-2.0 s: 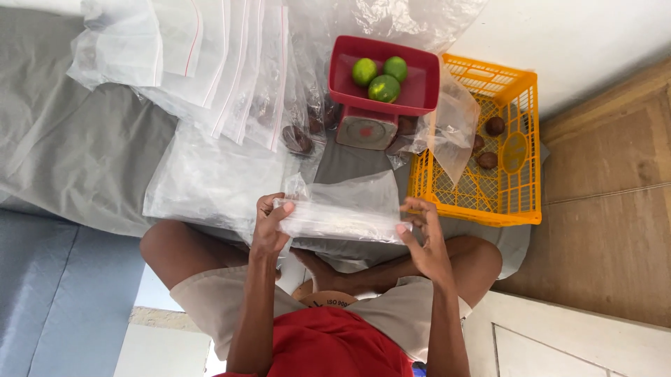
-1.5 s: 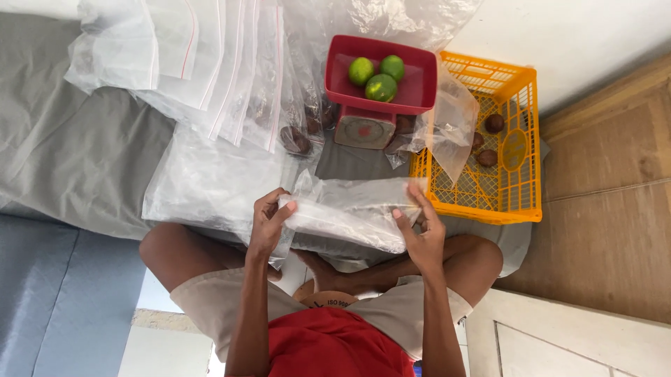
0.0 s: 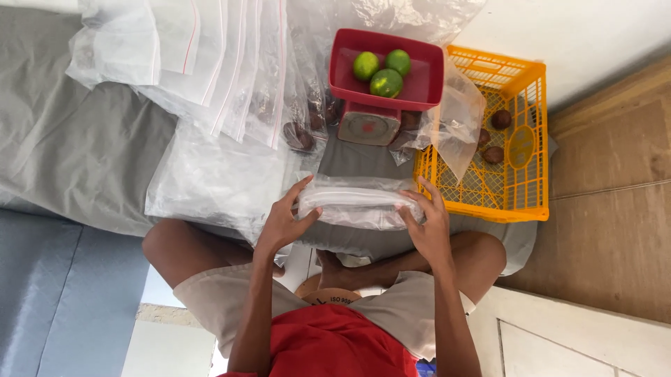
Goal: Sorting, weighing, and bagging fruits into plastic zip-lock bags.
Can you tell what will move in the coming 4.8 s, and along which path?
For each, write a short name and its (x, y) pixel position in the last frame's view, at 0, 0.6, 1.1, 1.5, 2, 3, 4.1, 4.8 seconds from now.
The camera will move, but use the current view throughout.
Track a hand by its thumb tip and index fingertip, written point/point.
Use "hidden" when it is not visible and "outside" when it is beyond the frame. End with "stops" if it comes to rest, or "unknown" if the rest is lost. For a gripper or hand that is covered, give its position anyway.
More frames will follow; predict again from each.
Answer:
clear zip-lock bag: (359, 203) (371, 211) (356, 212) (359, 205) (363, 206) (363, 196) (358, 209) (360, 207)
large green lime: (386, 84) (386, 84) (386, 84) (386, 84) (384, 83) (360, 211) (324, 200) (324, 200)
left hand: (322, 208)/(312, 173) (336, 219)/(345, 204) (321, 202)/(324, 187) (323, 209)/(322, 184) (327, 209)/(326, 185) (329, 213)/(326, 184) (325, 219)/(321, 184) (325, 218)/(320, 183)
right hand: (401, 207)/(399, 191) (421, 189)/(425, 177) (385, 227)/(387, 195) (406, 166)/(422, 155) (371, 83)/(404, 80) (377, 202)/(353, 193) (362, 137)/(361, 130) (362, 77)/(364, 50)

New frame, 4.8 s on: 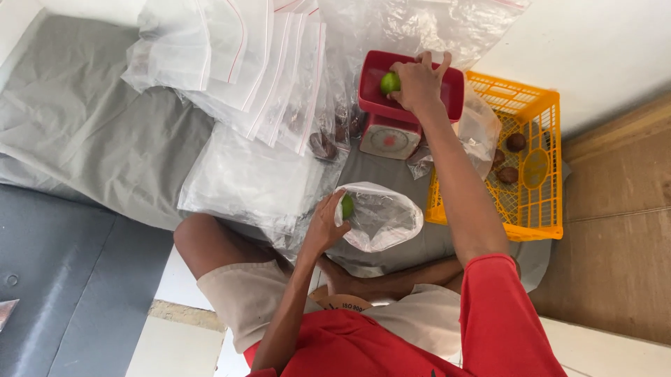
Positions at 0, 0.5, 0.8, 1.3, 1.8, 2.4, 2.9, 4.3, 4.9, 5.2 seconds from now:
clear zip-lock bag: (380, 216) (375, 216) (378, 209) (378, 209) (374, 216) (374, 216) (374, 217) (370, 218) stops
yellow-green lime: (391, 83) (423, 136) (373, 232) (363, 199) (363, 199) (363, 198) (364, 199) (365, 203) (366, 209) (365, 211)
small green lime: (421, 84) (421, 84) (421, 84) (421, 84) (421, 84) (419, 82) (449, 79) (388, 213) stops
left hand: (346, 224)/(344, 190) (345, 224)/(343, 190) (345, 223)/(342, 189) (347, 225)/(347, 191) (344, 224)/(343, 191) (342, 225)/(342, 192) (345, 225)/(342, 192) (346, 214)/(329, 203) (332, 201)/(332, 205) (338, 214)/(331, 210)
right hand: (389, 96)/(392, 72) (451, 137)/(418, 112) (393, 218)/(368, 210) (389, 218)/(366, 213) (406, 127)/(417, 122) (405, 89)/(431, 80) (460, 84)/(458, 69) (400, 223)/(413, 216) (408, 229)/(404, 224) (399, 236)/(402, 234)

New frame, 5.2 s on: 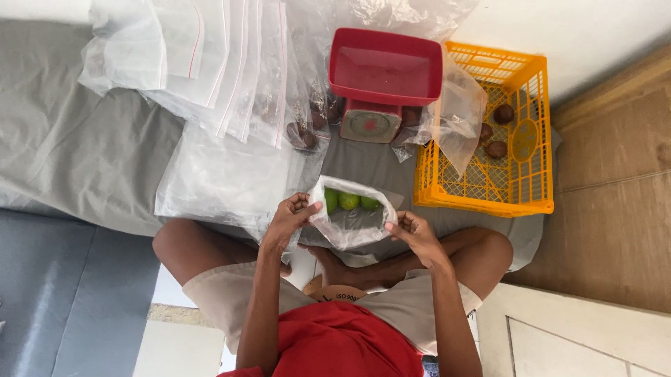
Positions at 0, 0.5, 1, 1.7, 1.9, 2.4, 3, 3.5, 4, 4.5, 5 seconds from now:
clear zip-lock bag: (351, 212) (353, 217) (353, 203) (343, 212) (350, 210) (349, 218) (352, 208) (355, 186) (358, 196) (351, 197) (355, 188)
large green lime: (329, 200) (324, 214) (321, 208) (316, 199) (321, 201) (321, 216) (311, 220) (318, 197) (319, 200) (324, 198) (318, 200)
yellow-green lime: (348, 200) (344, 216) (340, 209) (336, 198) (339, 199) (338, 212) (341, 204) stops
small green lime: (369, 201) (367, 216) (363, 208) (357, 197) (359, 197) (359, 208) hidden hidden (365, 200) stops
left hand: (319, 206)/(312, 202) (302, 207)/(299, 203) (287, 196)/(284, 179) (303, 203)/(296, 202) (300, 198)/(305, 195) (307, 228)/(306, 215) (290, 205)/(284, 207) (283, 177)/(281, 170) (308, 194)/(299, 185) (311, 197)/(301, 196) (284, 177)/(278, 173)
right hand: (385, 224)/(387, 220) (407, 222)/(414, 220) (425, 212)/(423, 200) (391, 232)/(389, 216) (396, 219)/(393, 209) (384, 226)/(394, 221) (423, 211)/(428, 208) (427, 189)/(428, 179) (412, 189)/(416, 191) (392, 192)/(407, 194) (431, 185)/(435, 181)

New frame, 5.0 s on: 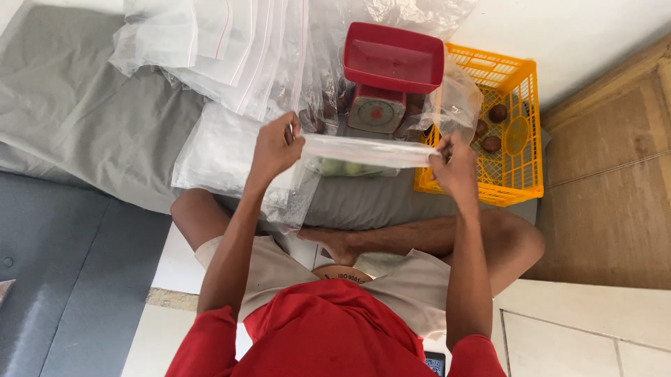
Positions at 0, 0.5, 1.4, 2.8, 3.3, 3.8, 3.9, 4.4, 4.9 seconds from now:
clear zip-lock bag: (365, 155) (363, 142) (372, 142) (370, 130) (370, 134) (373, 129) (376, 129) (382, 119) (381, 118)
large green lime: (331, 165) (329, 172) (334, 153) (339, 149) (335, 147) (337, 145) (338, 143) (341, 149) (345, 154)
yellow-green lime: (353, 168) (351, 172) (351, 155) hidden (354, 144) (357, 147) (358, 145) (362, 147) (367, 153)
small green lime: (373, 168) (370, 171) hidden hidden (375, 141) (376, 144) (377, 144) (383, 143) (388, 150)
left hand: (302, 142)/(297, 138) (301, 110)/(302, 113) (319, 139)/(312, 137) (304, 97)/(298, 112) (305, 120)/(302, 122) (306, 120)/(301, 110) (304, 113)/(303, 103) (311, 80)/(313, 90) (312, 110)/(310, 84)
right hand: (433, 156)/(437, 151) (438, 131)/(438, 125) (428, 148)/(430, 145) (429, 126)/(436, 127) (438, 126)/(441, 127) (448, 126)/(458, 123) (456, 127)/(460, 117) (472, 110)/(469, 109) (467, 109)/(467, 110)

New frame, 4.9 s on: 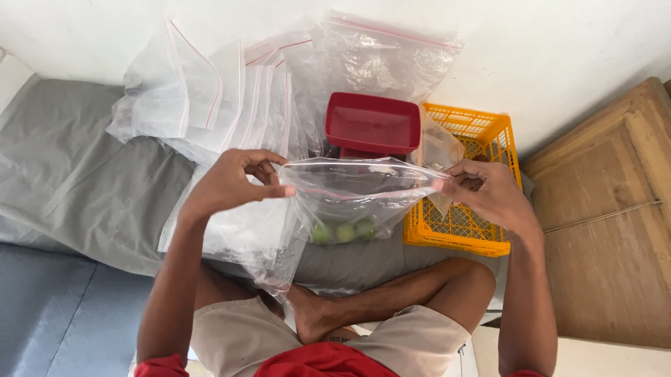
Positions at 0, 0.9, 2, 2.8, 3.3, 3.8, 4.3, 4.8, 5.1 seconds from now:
clear zip-lock bag: (356, 197) (358, 205) (372, 223) stops
yellow-green lime: (345, 231) (337, 232) (328, 235) hidden hidden (331, 237) (331, 237) (332, 237) hidden
left hand: (287, 196)/(287, 168) (303, 186)/(304, 181) (316, 207)/(320, 203) (317, 208)/(320, 203) (317, 209)/(322, 206) (316, 209)/(318, 203) (315, 209)/(317, 204) (319, 211)/(319, 211) (318, 211)/(319, 209)
right hand: (440, 186)/(441, 184) (431, 177)/(437, 155) (328, 219)/(311, 219) (326, 215)/(315, 215) (328, 216)/(310, 212) (332, 209)/(330, 197) (325, 208)/(325, 207) (328, 211)/(332, 213) (326, 211)/(330, 213)

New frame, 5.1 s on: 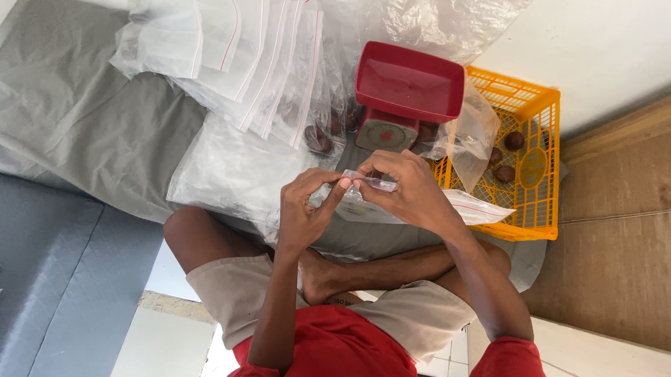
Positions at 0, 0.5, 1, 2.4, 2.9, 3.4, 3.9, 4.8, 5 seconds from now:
left hand: (347, 180)/(348, 178) (349, 185)/(349, 181) (346, 180)/(349, 176) (353, 182)/(355, 180) (350, 179)/(353, 178) (348, 178)/(353, 178) (343, 176)/(350, 174) (338, 175)/(345, 172) (335, 173)/(344, 171)
right hand: (356, 180)/(361, 184) (355, 183)/(357, 185) (363, 184)/(364, 185) (379, 183)/(380, 180) (385, 180)/(388, 180) (389, 179)/(391, 179) (390, 179)/(395, 179) (399, 182)/(408, 181) (401, 181)/(413, 182)

